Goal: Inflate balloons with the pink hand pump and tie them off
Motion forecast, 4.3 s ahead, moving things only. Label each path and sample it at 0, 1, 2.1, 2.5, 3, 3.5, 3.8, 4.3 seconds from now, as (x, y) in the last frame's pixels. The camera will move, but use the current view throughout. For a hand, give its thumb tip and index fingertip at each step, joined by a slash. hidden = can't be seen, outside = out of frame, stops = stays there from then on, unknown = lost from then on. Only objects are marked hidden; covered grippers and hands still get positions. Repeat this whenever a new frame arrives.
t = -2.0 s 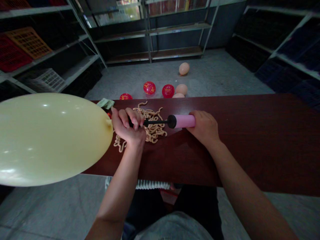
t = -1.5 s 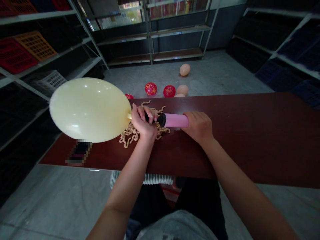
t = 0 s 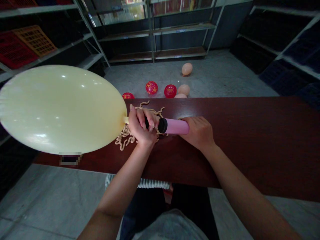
pale yellow balloon: (62, 109) (49, 128) (67, 126) (41, 139) (62, 108) (90, 109) (12, 124) hidden
pink hand pump: (174, 126) (188, 121) (178, 123) (183, 122) (175, 128) (171, 122) (176, 121) (178, 122)
left hand: (129, 104)/(142, 127) (102, 104)/(119, 124) (118, 106)/(128, 123) (102, 106)/(117, 125) (133, 104)/(144, 127) (130, 102)/(139, 121) (113, 97)/(123, 115) (86, 29)/(103, 67)
right hand: (180, 127)/(181, 123) (196, 122)/(199, 116) (189, 121)/(192, 115) (194, 121)/(197, 115) (181, 130)/(181, 122) (181, 125)/(182, 119) (184, 123)/(186, 116) (177, 129)/(182, 122)

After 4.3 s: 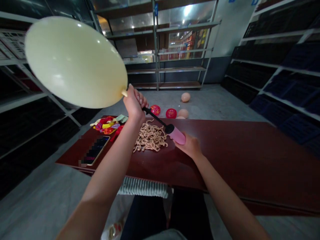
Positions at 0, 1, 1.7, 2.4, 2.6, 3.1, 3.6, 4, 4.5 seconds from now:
pale yellow balloon: (76, 63) hidden (128, 17) (128, 94) (111, 96) (73, 62) (135, 76) (111, 109) (78, 82)
pink hand pump: (174, 133) (170, 135) (173, 135) (171, 135) (165, 135) (169, 134) (175, 133) (167, 135) (165, 135)

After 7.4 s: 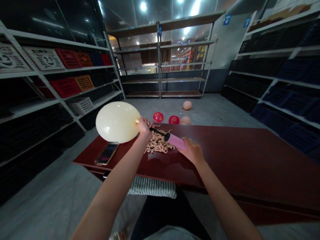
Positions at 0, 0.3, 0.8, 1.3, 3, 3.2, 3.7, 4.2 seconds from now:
pale yellow balloon: (118, 122) (93, 86) (135, 78) (133, 111) (126, 105) (109, 127) (99, 97) (111, 136)
pink hand pump: (174, 140) (174, 138) (182, 134) (176, 136) (175, 140) (176, 142) (188, 143) (179, 138)
left hand: (146, 117)/(144, 123) (136, 103)/(136, 111) (164, 103)/(166, 112) (160, 114)/(160, 121) (157, 119)/(157, 126) (147, 119)/(146, 126) (137, 112)/(138, 123) (149, 116)/(152, 127)
right hand: (179, 145)/(181, 142) (179, 144)/(182, 140) (182, 142)/(187, 139) (180, 144)/(183, 141) (181, 146)/(182, 139) (182, 147)/(183, 140) (195, 149)/(198, 143) (185, 145)/(188, 138)

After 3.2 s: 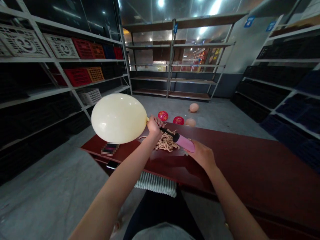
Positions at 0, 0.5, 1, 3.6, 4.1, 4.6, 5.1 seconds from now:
pale yellow balloon: (119, 119) (114, 88) (121, 127) (143, 105) (194, 105) (191, 101) (202, 99)
pink hand pump: (182, 141) (195, 145) (186, 138) hidden (193, 157) stops
left hand: (156, 115)/(155, 122) (148, 107)/(148, 118) (160, 112)/(162, 124) (160, 120)/(161, 126) (174, 130)/(174, 132) unknown
right hand: (187, 148)/(190, 141) (201, 151)/(204, 146) (191, 146)/(196, 140) unknown

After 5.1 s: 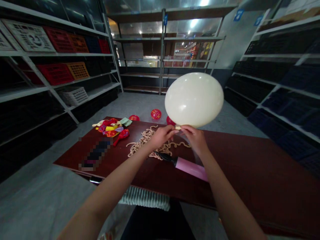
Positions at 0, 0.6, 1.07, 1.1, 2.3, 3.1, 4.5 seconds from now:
pale yellow balloon: (194, 100) (221, 116) (202, 120) (196, 119) (167, 130) (186, 120) (156, 129)
beige string piece: (182, 144) (187, 143) (181, 125) (184, 126) (165, 150) (159, 152) (167, 144)
left hand: (176, 132)/(175, 135) (186, 143)/(185, 143) (183, 127)/(179, 121) (183, 128)/(180, 122) (172, 144)/(179, 137) (160, 130)/(162, 133) (161, 139)/(162, 141)
right hand: (182, 129)/(179, 128) (200, 137)/(198, 135) (187, 136)/(184, 134) (184, 137)/(182, 134) (176, 143)/(167, 143) (186, 142)/(173, 150) (174, 139)/(179, 148)

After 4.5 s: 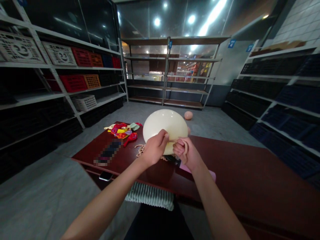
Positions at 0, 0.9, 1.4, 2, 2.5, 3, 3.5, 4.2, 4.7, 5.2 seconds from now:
pale yellow balloon: (166, 129) (175, 132) (179, 129) (183, 132) (176, 129) (177, 130) (182, 131) (184, 131) (183, 127) (182, 132)
beige string piece: (174, 141) (169, 149) (175, 152) (172, 143) (179, 142) (180, 143) (181, 141) (178, 139) (181, 141) (178, 141)
left hand: (170, 137)/(170, 140) (165, 138)/(163, 139) (176, 144)/(175, 144) (165, 132)/(175, 143) (184, 147)/(188, 141) (184, 146)/(184, 145) (181, 140)/(180, 144) (186, 145)/(185, 142) (180, 139)/(177, 140) (178, 138)/(174, 139)
right hand: (180, 137)/(184, 145) (174, 146)/(172, 148) (174, 149)/(171, 148) (180, 143)/(178, 147) (186, 143)/(183, 142) (188, 143)/(186, 144) (186, 142)/(182, 142) (186, 145)/(183, 144) (187, 143)/(183, 145) (184, 141)/(180, 143)

